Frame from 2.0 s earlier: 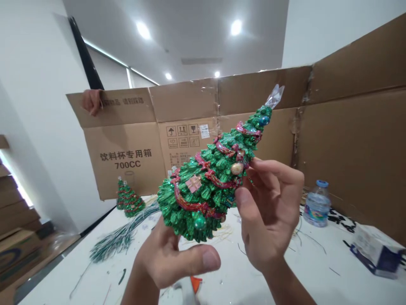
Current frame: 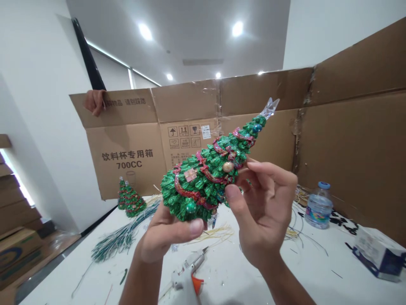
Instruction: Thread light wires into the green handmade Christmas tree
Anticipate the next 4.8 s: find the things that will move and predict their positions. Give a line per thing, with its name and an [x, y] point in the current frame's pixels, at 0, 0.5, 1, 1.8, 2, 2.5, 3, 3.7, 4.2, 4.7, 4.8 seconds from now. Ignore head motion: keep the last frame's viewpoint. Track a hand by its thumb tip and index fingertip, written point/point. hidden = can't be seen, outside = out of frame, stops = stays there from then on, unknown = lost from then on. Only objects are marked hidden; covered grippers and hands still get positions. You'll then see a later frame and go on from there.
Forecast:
green Christmas tree with clear star and red garland: [211, 172] [210, 176] [224, 172] [215, 178] [214, 180] [214, 181] [214, 181] [212, 180] [214, 179] [212, 181] [207, 182]
right hand: [230, 190]/[249, 169] [218, 187]/[238, 156] [220, 180]/[238, 157] [207, 187]/[221, 167] [207, 187]/[218, 168] [207, 188]/[215, 169] [206, 187]/[214, 169] [203, 188]/[216, 170] [206, 188]/[222, 165] [209, 181]/[222, 164] [217, 179]/[218, 164]

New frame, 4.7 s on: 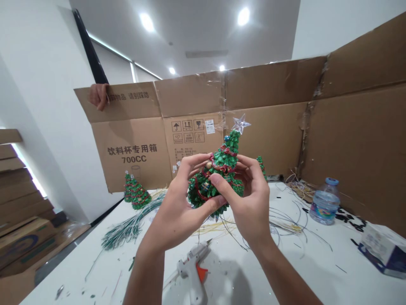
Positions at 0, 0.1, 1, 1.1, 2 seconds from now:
green Christmas tree with clear star and red garland: [219, 174] [214, 175] [208, 176] [205, 176] [207, 168]
left hand: [226, 196]/[213, 159] [222, 196]/[209, 158] [201, 165]/[202, 156] [192, 162]/[198, 155] [194, 157]/[197, 157]
right hand: [216, 174]/[229, 157] [225, 172]/[225, 157] [222, 175]/[223, 154] [221, 175]/[219, 157] [208, 182]/[217, 165]

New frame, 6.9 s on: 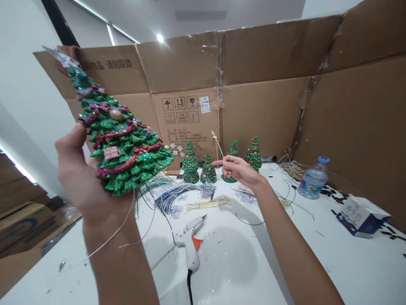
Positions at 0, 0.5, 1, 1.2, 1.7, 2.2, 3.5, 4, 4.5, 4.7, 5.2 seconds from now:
green Christmas tree with clear star and red garland: [119, 138] [125, 142] [165, 150] [178, 156] [186, 160] [188, 160] [189, 160] stops
yellow and white LED light wire: [221, 152] [244, 138] [248, 132] [249, 132] [243, 139] [241, 140] [271, 145] [278, 146] [258, 173] [258, 191] [262, 181]
left hand: [82, 113]/[99, 119] [90, 119]/[116, 121] [157, 133]/[165, 140] [177, 140]/[178, 148] [184, 141]/[186, 150] [186, 143]/[189, 151] [188, 143]/[192, 148] [188, 143]/[191, 147] [190, 143]/[192, 148] [192, 144]/[194, 147] [192, 144]/[195, 146]
right hand: [221, 163]/[219, 163] [240, 147]/[242, 151] [242, 142]/[246, 146] [240, 141]/[243, 139] [239, 137]/[242, 135] [236, 139]/[242, 136] [226, 150]/[223, 146] [226, 152]/[223, 148] [212, 165]/[215, 151] [207, 166]/[211, 153] [213, 161]/[211, 157]

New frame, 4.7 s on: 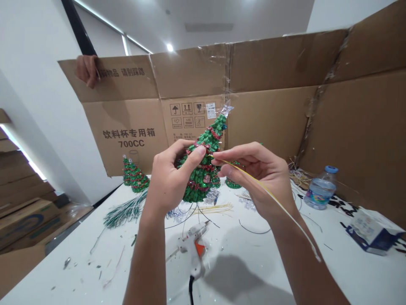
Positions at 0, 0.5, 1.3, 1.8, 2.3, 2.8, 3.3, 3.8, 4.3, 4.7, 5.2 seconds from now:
green Christmas tree with clear star and red garland: [202, 164] [203, 164] [206, 163] [209, 162] [209, 164] [207, 163] [209, 163] [209, 163] [210, 162] stops
yellow and white LED light wire: [270, 195] [273, 186] [286, 182] [304, 191] [273, 204] [270, 222] [261, 229] [274, 219] [286, 217] [295, 210] [279, 224]
left hand: [204, 148]/[205, 151] [204, 148]/[206, 150] [205, 148]/[207, 152] [203, 145]/[209, 151] [206, 147]/[213, 149] [204, 147]/[211, 149] [206, 147]/[209, 150] [209, 149]/[212, 149] [213, 151]/[213, 150] [212, 150]/[211, 150] [219, 155]/[215, 151]
right hand: [219, 169]/[225, 157] [224, 165]/[224, 161] [227, 163]/[233, 160] [238, 169]/[257, 167] [233, 176]/[240, 187] [236, 176]/[236, 198] [227, 182]/[223, 202] [230, 178]/[223, 189] [226, 178]/[224, 182] [228, 175]/[224, 180] [225, 170]/[218, 171]

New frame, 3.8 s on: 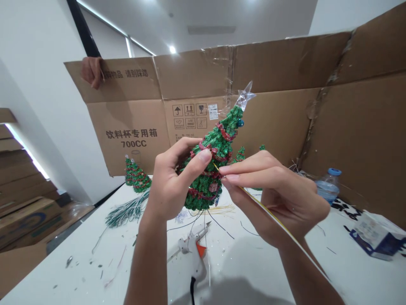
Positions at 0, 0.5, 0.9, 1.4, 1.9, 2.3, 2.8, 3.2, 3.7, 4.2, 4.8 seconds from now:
yellow and white LED light wire: [276, 221] [288, 220] [298, 213] [281, 227] [286, 225] [286, 224] [283, 225] [276, 227] [276, 228] [278, 228] [271, 227]
left hand: [211, 151]/[214, 151] [215, 152]/[215, 151] [214, 151]/[213, 151] [221, 156]/[217, 153] stops
right hand: [232, 180]/[225, 190] [228, 179]/[226, 183] [230, 176]/[226, 182] [227, 171]/[220, 172] [230, 166]/[224, 173] [229, 168]/[225, 173] [226, 172]/[224, 180] [227, 171]/[226, 177] [229, 171]/[226, 179] [226, 173]/[224, 179] [227, 170]/[224, 174]

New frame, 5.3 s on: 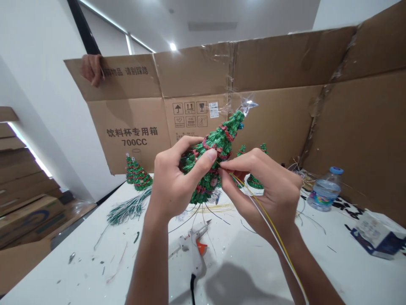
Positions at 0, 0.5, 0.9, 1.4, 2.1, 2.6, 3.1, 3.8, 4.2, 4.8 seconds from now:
yellow and white LED light wire: [273, 227] [272, 225] [269, 224] [265, 222] [270, 221] [265, 220] [264, 223] [272, 220] [277, 218] [283, 217]

